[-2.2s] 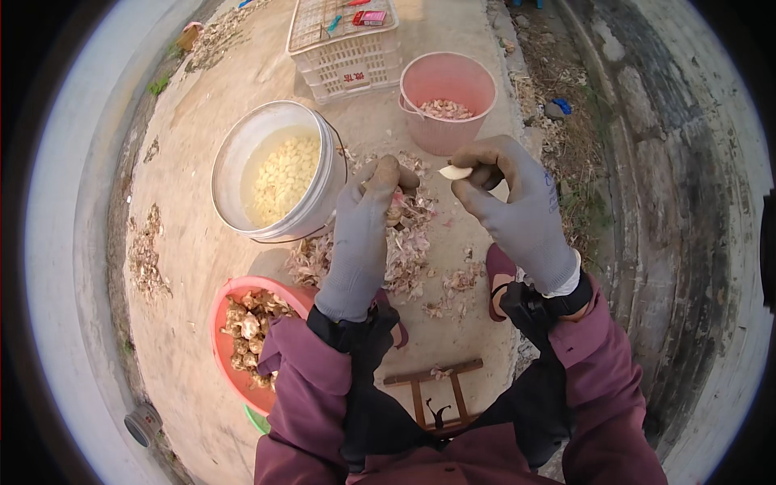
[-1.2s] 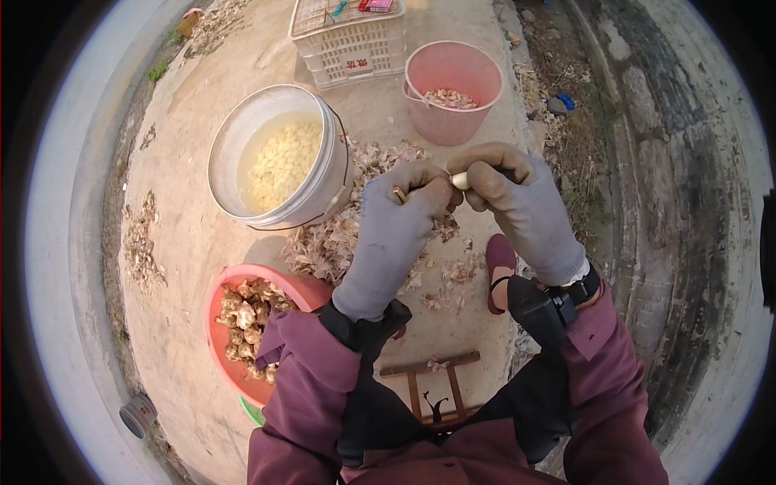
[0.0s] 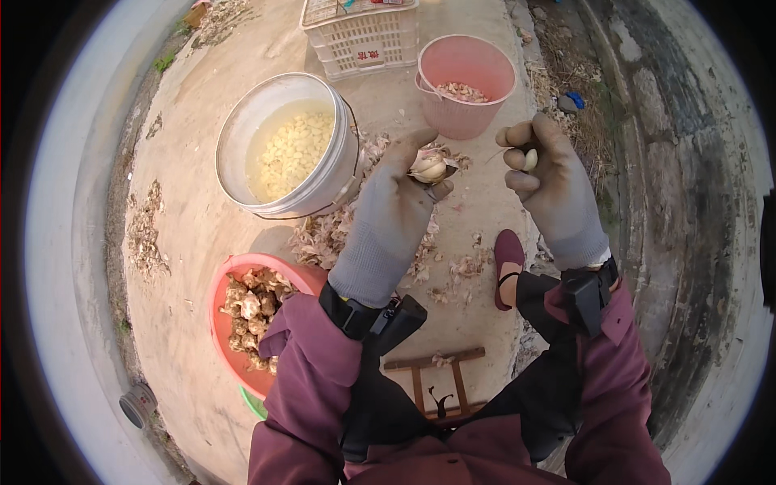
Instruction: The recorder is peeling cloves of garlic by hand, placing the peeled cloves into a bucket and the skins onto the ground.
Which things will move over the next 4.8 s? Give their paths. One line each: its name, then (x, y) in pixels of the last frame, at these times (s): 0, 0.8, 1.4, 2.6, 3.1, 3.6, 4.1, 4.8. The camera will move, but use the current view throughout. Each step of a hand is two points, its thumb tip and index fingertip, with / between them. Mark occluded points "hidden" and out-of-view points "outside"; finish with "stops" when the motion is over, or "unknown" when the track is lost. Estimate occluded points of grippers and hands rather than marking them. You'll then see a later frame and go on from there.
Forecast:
partial garlic bulb with stem: (428, 166) (461, 172) (468, 177) (437, 176) (420, 172) (417, 171) (450, 185) (434, 178)
garlic clove: hidden hidden (492, 166) (474, 180) (459, 165) (471, 160) (470, 168) (468, 173)
left hand: (414, 150)/(433, 135) (472, 207)/(471, 137) (488, 191)/(480, 144) (458, 177)/(454, 175) (445, 167)/(449, 173) (451, 161)/(445, 165) (466, 186)/(455, 179) (458, 178)/(450, 177)
right hand: (537, 119)/(510, 132) (469, 174)/(471, 168) (490, 158)/(474, 167) (475, 161)/(468, 180) (471, 161)/(456, 164) (491, 157)/(465, 150) (481, 163)/(466, 167) (479, 168)/(462, 184)

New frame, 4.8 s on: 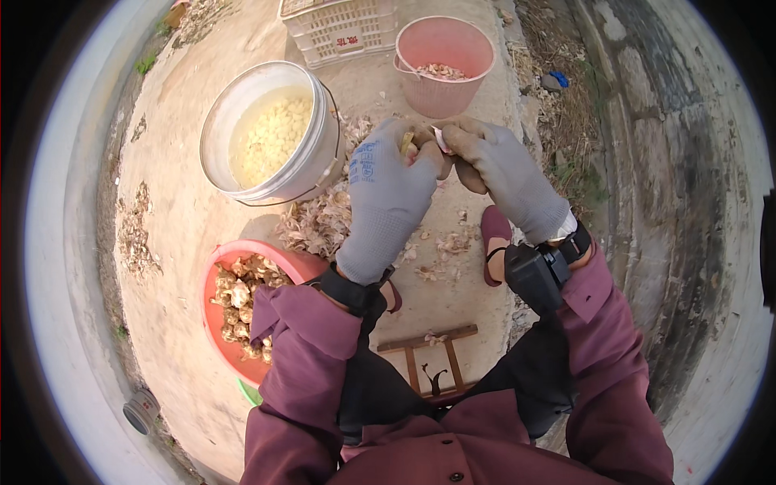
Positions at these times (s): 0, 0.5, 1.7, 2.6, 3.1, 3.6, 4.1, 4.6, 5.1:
partial garlic bulb with stem: (410, 148) (411, 153) (398, 142) (388, 163) (405, 352) (407, 415) (410, 388) (434, 406) (445, 391)
garlic clove: (443, 141) (448, 139) (441, 125) (448, 145) (457, 330) (464, 415) (450, 379) (480, 385) (496, 367)
left hand: (433, 146)/(426, 147) (439, 152)/(425, 142) (421, 140)/(422, 142) (421, 136)/(436, 153) (427, 345)/(428, 314) (433, 416)/(439, 403) (433, 388)/(433, 379) (457, 407)/(466, 400) (470, 391)/(467, 375)
right hand: (453, 134)/(437, 152) (456, 122)/(445, 135) (446, 124)/(439, 128) (452, 152)/(432, 134) (468, 342)/(459, 317) (472, 423)/(455, 421) (470, 397)/(459, 364) (499, 362)/(468, 369) (513, 351)/(484, 357)

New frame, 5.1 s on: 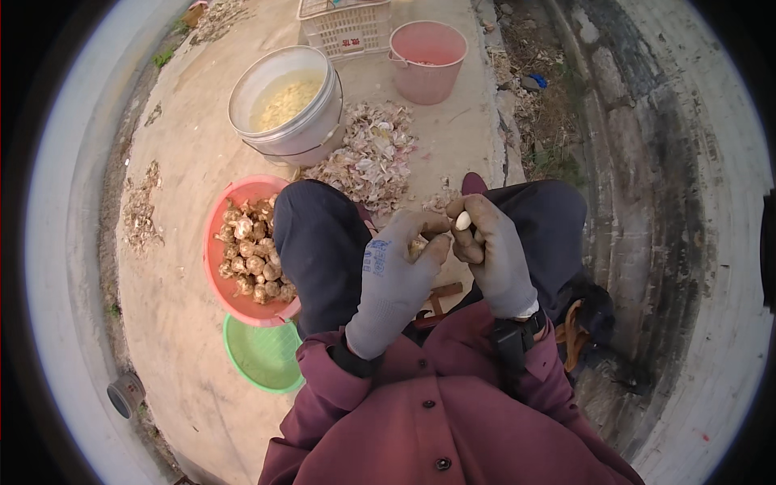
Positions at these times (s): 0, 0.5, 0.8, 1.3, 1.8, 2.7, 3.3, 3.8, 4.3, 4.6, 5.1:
partial garlic bulb with stem: (420, 244) (422, 252) (415, 242) (412, 247) (410, 244) (407, 238) (435, 253) (426, 243) (408, 242) (403, 251) (413, 261)
garlic clove: (463, 221) (452, 240) (453, 237) (457, 246) (456, 251) (483, 261) hidden hidden hidden hidden hidden
left hand: (441, 239)/(438, 230) (439, 248)/(437, 243) (430, 237)/(431, 234) (430, 241)/(427, 233) (440, 262)/(441, 246) (409, 240)/(415, 206) (433, 267)/(434, 210) (435, 252)/(428, 211) (428, 244)/(418, 227) (420, 244)/(412, 236) (433, 254)/(434, 243)
right hand: (474, 200)/(451, 213) (453, 214)/(439, 220) (459, 216)/(440, 215) (461, 228)/(441, 238) (457, 226)/(443, 237) (486, 222)/(458, 243) (431, 250)/(437, 240) (444, 217)/(435, 230) (449, 223)/(432, 239) (458, 214)/(439, 233) (445, 230)/(443, 233)

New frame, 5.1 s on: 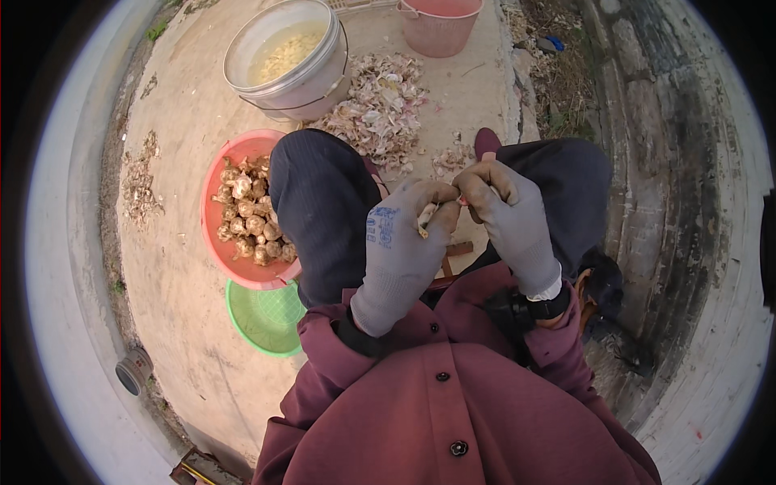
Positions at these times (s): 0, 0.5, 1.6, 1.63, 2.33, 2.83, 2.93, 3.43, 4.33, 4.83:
partial garlic bulb with stem: (427, 217) (423, 215) (378, 200) (384, 200) (424, 215) (412, 214) (417, 216) (429, 228) (407, 209) (411, 210)
garlic clove: (463, 200) (465, 205) (472, 182) (468, 184) (462, 204) (456, 209) (457, 207) (456, 220) (451, 199) (451, 196)
left hand: (449, 209)/(451, 198) (446, 209)/(441, 202) (414, 186)/(412, 174) (419, 187)/(416, 173) (452, 211)/(447, 199) (445, 207)/(440, 199) (450, 210)/(444, 198) (456, 232)/(450, 212) (439, 195)/(439, 191) (436, 192)/(434, 194)
right hand: (464, 183)/(460, 186) (466, 178)/(443, 181) (488, 174)/(467, 175) (483, 177)/(464, 177) (471, 192)/(465, 208) (469, 201)/(459, 209) (467, 205)/(461, 207) (470, 212)/(468, 211) (462, 192)/(451, 191) (458, 190)/(441, 186)

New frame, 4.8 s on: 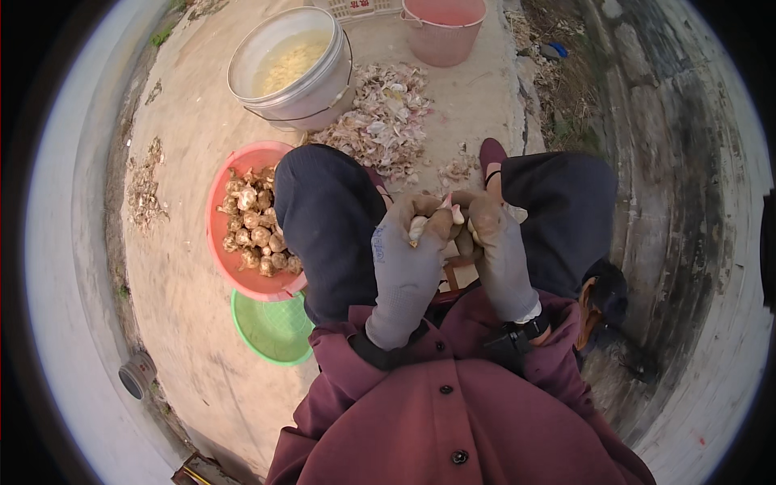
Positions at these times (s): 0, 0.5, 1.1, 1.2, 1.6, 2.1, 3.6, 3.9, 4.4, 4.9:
partial garlic bulb with stem: (417, 228) (396, 220) (427, 223) (428, 226) (430, 224) (442, 236) (447, 235) (450, 231) (448, 230) (455, 239)
garlic clove: (457, 215) (471, 208) (462, 210) (463, 217) (466, 215) (471, 215) hidden hidden hidden hidden
left hand: (442, 210)/(440, 211) (421, 192)/(428, 200) (452, 216)/(449, 208) (450, 220)/(447, 212) (450, 221)/(444, 215) (456, 229)/(453, 225) (462, 254)/(459, 184) (455, 245)/(454, 194) stops
right hand: (464, 209)/(447, 204) (489, 197)/(455, 197) (469, 215)/(460, 204) (469, 218)/(460, 208) (477, 214)/(459, 205) (479, 202)/(452, 207) (459, 235)/(457, 225) (461, 223)/(460, 220) (457, 212)/(456, 215) (460, 212)/(458, 225)

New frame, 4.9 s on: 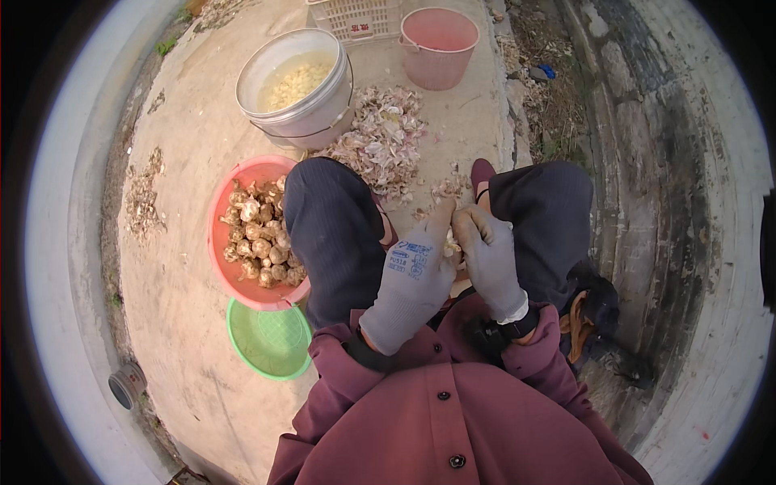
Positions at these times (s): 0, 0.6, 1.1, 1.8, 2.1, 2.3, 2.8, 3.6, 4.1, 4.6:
partial garlic bulb with stem: (451, 244) (428, 244) (445, 268) (410, 227) (409, 228) (416, 229) (419, 228) (411, 226) (434, 221) (450, 246)
garlic clove: hidden (459, 227) (456, 235) (452, 216) (452, 218) (450, 221) (458, 224) (480, 200) (456, 203) (456, 212)
left hand: (448, 252)/(447, 203) (444, 238)/(442, 227) (444, 237)/(444, 229) (429, 220)/(428, 214) (433, 216)/(430, 212) (439, 219)/(435, 217) (439, 210)/(440, 220) (438, 206)/(443, 211) (462, 214)/(448, 208) (446, 225)/(439, 219)
right hand: (456, 219)/(453, 231) (465, 210)/(453, 224) (457, 211)/(452, 229) (458, 215)/(447, 207) (460, 220)/(452, 213) (453, 226)/(450, 218) (469, 220)/(452, 215) (490, 186)/(475, 192) (468, 190)/(449, 196) (465, 198)/(446, 212)

